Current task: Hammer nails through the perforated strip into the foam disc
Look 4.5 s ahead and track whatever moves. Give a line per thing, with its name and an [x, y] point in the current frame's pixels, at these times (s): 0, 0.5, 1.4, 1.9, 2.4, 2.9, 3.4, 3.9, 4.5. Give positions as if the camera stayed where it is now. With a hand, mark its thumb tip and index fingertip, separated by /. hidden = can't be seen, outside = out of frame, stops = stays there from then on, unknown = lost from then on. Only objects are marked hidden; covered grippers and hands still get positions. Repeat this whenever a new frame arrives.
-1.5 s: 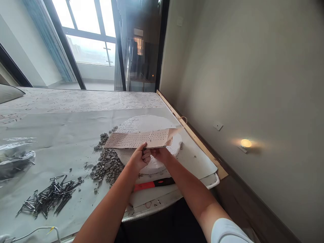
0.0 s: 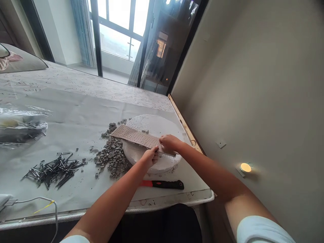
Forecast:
perforated tan strip: [142, 139] [140, 140] [154, 146] [162, 149] stops
red and black claw hammer: [154, 184] [154, 184] [154, 184] [154, 184] [154, 184] [154, 184] [154, 184] [154, 184] [162, 188]
small bunch of nails: [155, 156] [156, 157] [155, 161] [155, 163] [152, 183] [137, 195] [109, 179] stops
steel nail: hidden hidden [162, 136] [177, 157] [163, 178] hidden hidden hidden hidden
right hand: [162, 146]/[161, 146] [162, 146]/[163, 146] [167, 132]/[166, 135] [176, 154]/[175, 156] [166, 175]/[164, 177] [145, 191]/[141, 188] [150, 196]/[147, 197] [152, 196]/[149, 198] [162, 195]/[160, 191]

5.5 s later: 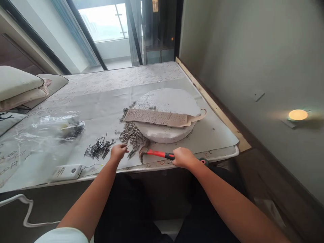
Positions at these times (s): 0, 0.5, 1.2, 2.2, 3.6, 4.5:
perforated tan strip: [159, 118] [159, 118] [159, 118] [153, 113] [151, 116] [151, 116]
red and black claw hammer: [170, 156] hidden outside [243, 87] [221, 92] hidden
steel nail: hidden [144, 133] [170, 119] [168, 116] stops
left hand: [127, 148]/[129, 146] [142, 130]/[141, 130] [170, 123]/[169, 124] [169, 114]/[168, 117] [169, 113]/[168, 115] [166, 117]/[166, 121]
right hand: [177, 161]/[176, 159] [171, 151]/[178, 149] [193, 133]/[198, 133] [190, 132]/[193, 133] [186, 131]/[191, 133] unknown

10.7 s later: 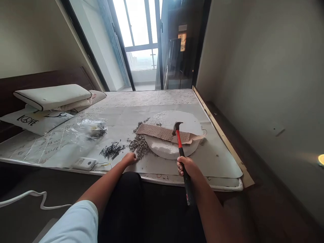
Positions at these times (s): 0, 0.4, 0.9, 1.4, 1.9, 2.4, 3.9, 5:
red and black claw hammer: [182, 154] [185, 154] [187, 152] [188, 149] [188, 149] [184, 149] [180, 145] [178, 149]
steel nail: hidden [137, 146] [168, 130] [173, 131] stops
left hand: [137, 160]/[136, 161] [139, 149]/[140, 149] [170, 131]/[169, 134] [174, 131]/[173, 134] [174, 132]/[173, 136] stops
right hand: [177, 159]/[181, 161] [181, 161]/[183, 162] [182, 159]/[184, 161] [185, 159]/[187, 160] [184, 159]/[185, 160] [180, 157]/[181, 157] [176, 155]/[177, 156] [175, 155]/[176, 157]

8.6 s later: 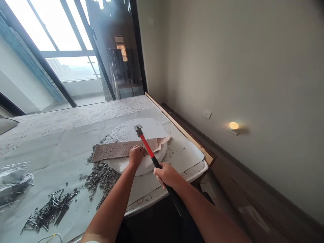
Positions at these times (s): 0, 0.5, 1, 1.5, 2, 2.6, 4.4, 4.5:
red and black claw hammer: [155, 161] [154, 166] [153, 167] [156, 164] [154, 165] [159, 163] [164, 159] [164, 159]
left hand: [141, 149]/[143, 154] [142, 150]/[145, 153] [142, 150]/[144, 154] [141, 150]/[143, 156] [141, 150]/[144, 155] [139, 152]/[141, 153] [150, 165]/[147, 155] [150, 165]/[147, 155]
right hand: [155, 174]/[157, 175] [154, 178]/[156, 178] [153, 178]/[156, 178] [154, 177]/[157, 177] [153, 177]/[156, 178] [157, 173]/[159, 173] [165, 165]/[166, 164] unknown

